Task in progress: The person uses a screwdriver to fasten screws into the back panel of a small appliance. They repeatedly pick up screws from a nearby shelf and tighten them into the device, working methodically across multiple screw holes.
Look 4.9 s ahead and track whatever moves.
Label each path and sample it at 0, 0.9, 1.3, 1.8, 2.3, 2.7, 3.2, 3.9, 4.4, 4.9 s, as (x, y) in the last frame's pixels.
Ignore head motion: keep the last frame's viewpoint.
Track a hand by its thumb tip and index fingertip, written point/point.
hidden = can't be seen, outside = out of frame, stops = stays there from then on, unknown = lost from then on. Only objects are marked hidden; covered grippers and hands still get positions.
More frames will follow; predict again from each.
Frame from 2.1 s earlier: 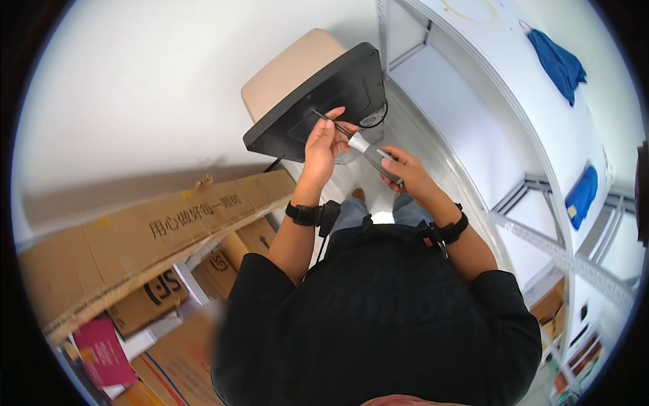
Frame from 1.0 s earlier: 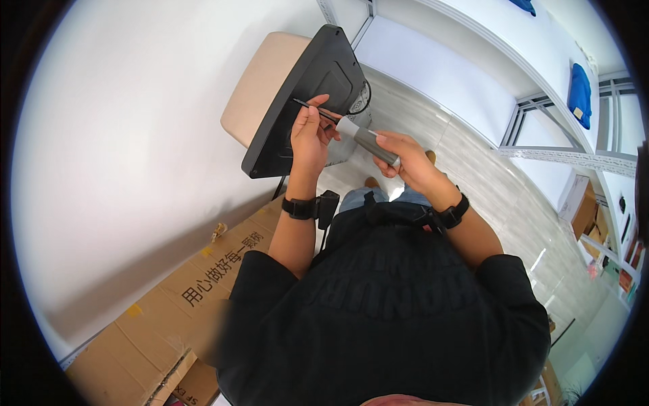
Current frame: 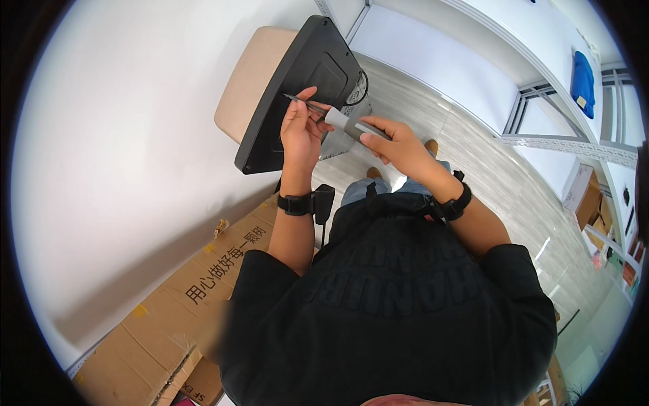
gray-handled screwdriver: (338, 119) (337, 118) (339, 121) (343, 123) (344, 122) (345, 123) (345, 123) (345, 123) (378, 117) (499, 77)
small metal screw: hidden hidden hidden hidden hidden hidden (288, 97) (284, 96) (309, 90) (465, 21)
left hand: (297, 102)/(314, 90) (306, 100)/(317, 97) (329, 114)/(333, 99) (336, 116)/(336, 99) (337, 117)/(335, 100) (336, 115)/(333, 99) (337, 118)/(331, 98) (305, 105)/(303, 89) (302, 96)/(314, 80) (447, 22)/(455, 23)
right hand: (364, 136)/(357, 127) (367, 138)/(359, 118) (361, 145)/(356, 120) (360, 139)/(355, 121) (361, 145)/(358, 123) (362, 138)/(358, 125) (360, 136)/(355, 125) (364, 143)/(358, 122) (402, 136)/(391, 115) (516, 99)/(506, 84)

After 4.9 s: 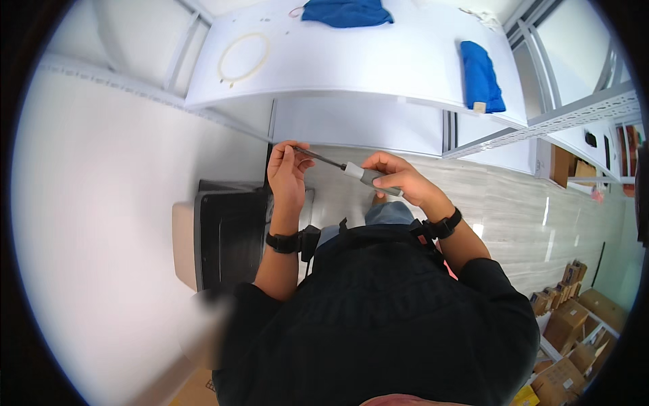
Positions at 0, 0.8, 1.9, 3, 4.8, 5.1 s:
gray-handled screwdriver: (353, 171) (408, 95) (350, 127) (279, 205) stops
small metal screw: (292, 146) (363, 48) (385, 48) stops
left hand: (286, 147)/(295, 142) (362, 52)/(362, 50) (303, 120)/(312, 115) (240, 200)/(243, 184) stops
right hand: (375, 183)/(364, 170) (419, 109)/(416, 101) (371, 132)/(360, 126) (300, 205)/(288, 202) (300, 215)/(289, 200) (299, 204)/(289, 203)

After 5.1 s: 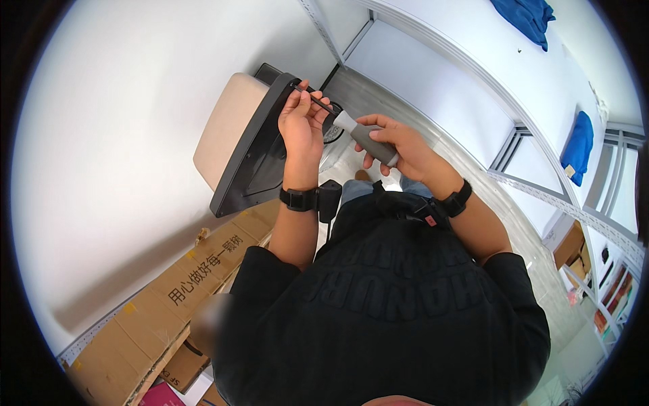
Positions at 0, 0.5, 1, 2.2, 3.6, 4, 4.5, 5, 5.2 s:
gray-handled screwdriver: (346, 122) (354, 122) (387, 126) (548, 135) (310, 212) (270, 235) (260, 232) stops
small metal screw: (293, 86) (297, 86) (362, 75) (578, 88) (525, 125) hidden hidden hidden hidden
left hand: (303, 92)/(309, 82) (296, 93)/(308, 82) (319, 85)/(332, 80) (530, 76)/(528, 74) (255, 195)/(264, 180) (228, 208)/(236, 194) (223, 204)/(233, 192) stops
right hand: (373, 134)/(357, 126) (380, 135)/(365, 125) (416, 139)/(400, 130) (552, 154)/(547, 143) (336, 222)/(324, 210) (286, 251)/(281, 237) (275, 249)/(269, 236) (270, 248)/(266, 236) (269, 253)/(266, 233)

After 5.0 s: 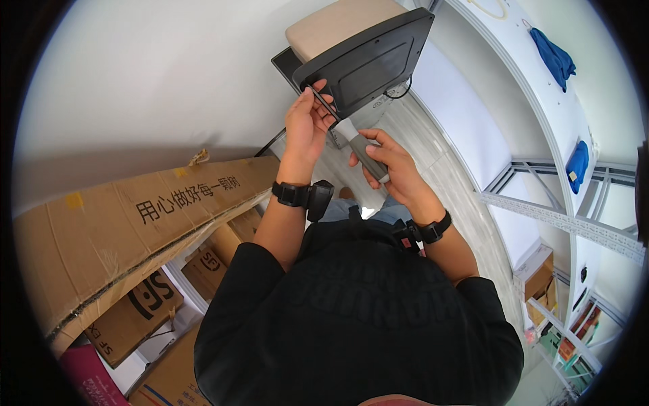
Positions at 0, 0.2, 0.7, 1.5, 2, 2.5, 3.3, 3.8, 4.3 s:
gray-handled screwdriver: (347, 130) (346, 130) (346, 127) (346, 130) (350, 129) (347, 131) (347, 134) (348, 133) (374, 141)
left hand: (305, 89)/(323, 83) (304, 89)/(322, 82) (315, 89)/(321, 85) (323, 92)/(326, 87) (322, 88)/(327, 85) (320, 89)/(324, 84) (320, 91)/(325, 86) (317, 91)/(323, 85) (331, 96)/(338, 87)
right hand: (370, 145)/(357, 136) (363, 152)/(357, 134) (357, 159)/(358, 129) (354, 160)/(355, 134) (361, 154)/(361, 134) (364, 147)/(359, 135) (357, 159)/(354, 138) (372, 147)/(358, 138) (401, 152)/(384, 146)

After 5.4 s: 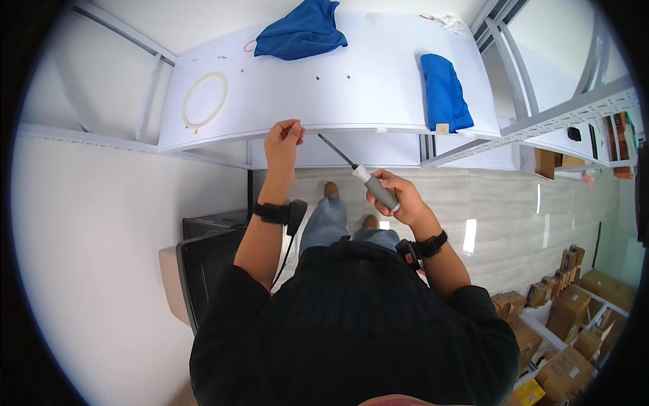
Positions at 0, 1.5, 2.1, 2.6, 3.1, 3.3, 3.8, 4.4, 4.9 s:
gray-handled screwdriver: (362, 174) (298, 198) (282, 331) (282, 343) (280, 341) (279, 342) (279, 340) (278, 341) (280, 336)
small metal screw: (302, 128) (299, 106) stops
left hand: (298, 124)/(300, 122) (256, 210)/(263, 201) (256, 337)/(256, 328) (255, 341)/(253, 333) (254, 338)/(253, 330) (253, 337)/(253, 331) (252, 337)/(252, 330) (255, 335)/(253, 331) (256, 332)/(254, 329)
right hand: (384, 178)/(371, 179) (316, 188)/(308, 197) (288, 328)/(288, 327) (290, 347)/(288, 343) (290, 345)/(287, 342) (290, 346)/(287, 343) (291, 350)/(287, 339) (289, 345)/(285, 341) (293, 346)/(288, 334)

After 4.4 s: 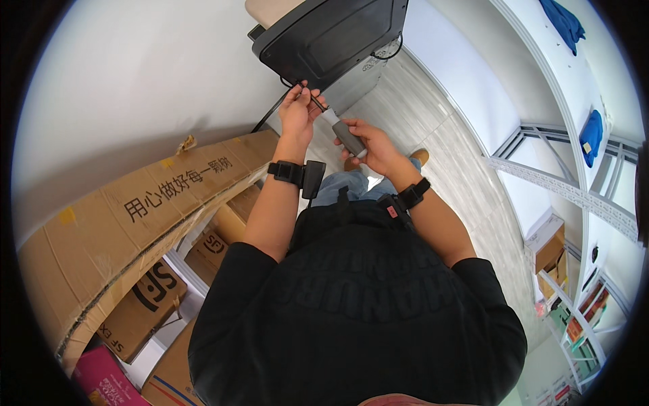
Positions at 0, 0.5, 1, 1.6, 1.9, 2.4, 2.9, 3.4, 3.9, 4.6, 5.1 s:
gray-handled screwdriver: (331, 117) (332, 115) (331, 116) (331, 116) (332, 116) (332, 117) (333, 119) (385, 127) (520, 123) (549, 92) (551, 87)
small metal screw: hidden hidden hidden hidden hidden (301, 82) (300, 82) (345, 85) (509, 72) (539, 33) (539, 32)
left hand: (306, 87)/(307, 84) (310, 87)/(307, 84) (310, 86)/(308, 84) (307, 85)/(308, 83) (307, 84)/(307, 83) (302, 87)/(308, 82) (303, 90)/(307, 83) (340, 84)/(349, 78) (506, 65)/(508, 68) (537, 34)/(538, 32) (537, 32)/(539, 30)
right hand: (351, 129)/(340, 123) (340, 138)/(342, 122) (343, 139)/(344, 123) (343, 134)/(342, 125) (339, 140)/(342, 124) (342, 135)/(340, 123) (343, 139)/(343, 126) (399, 142)/(391, 135) (527, 141)/(515, 131) (557, 107)/(547, 101) (559, 102)/(549, 95)

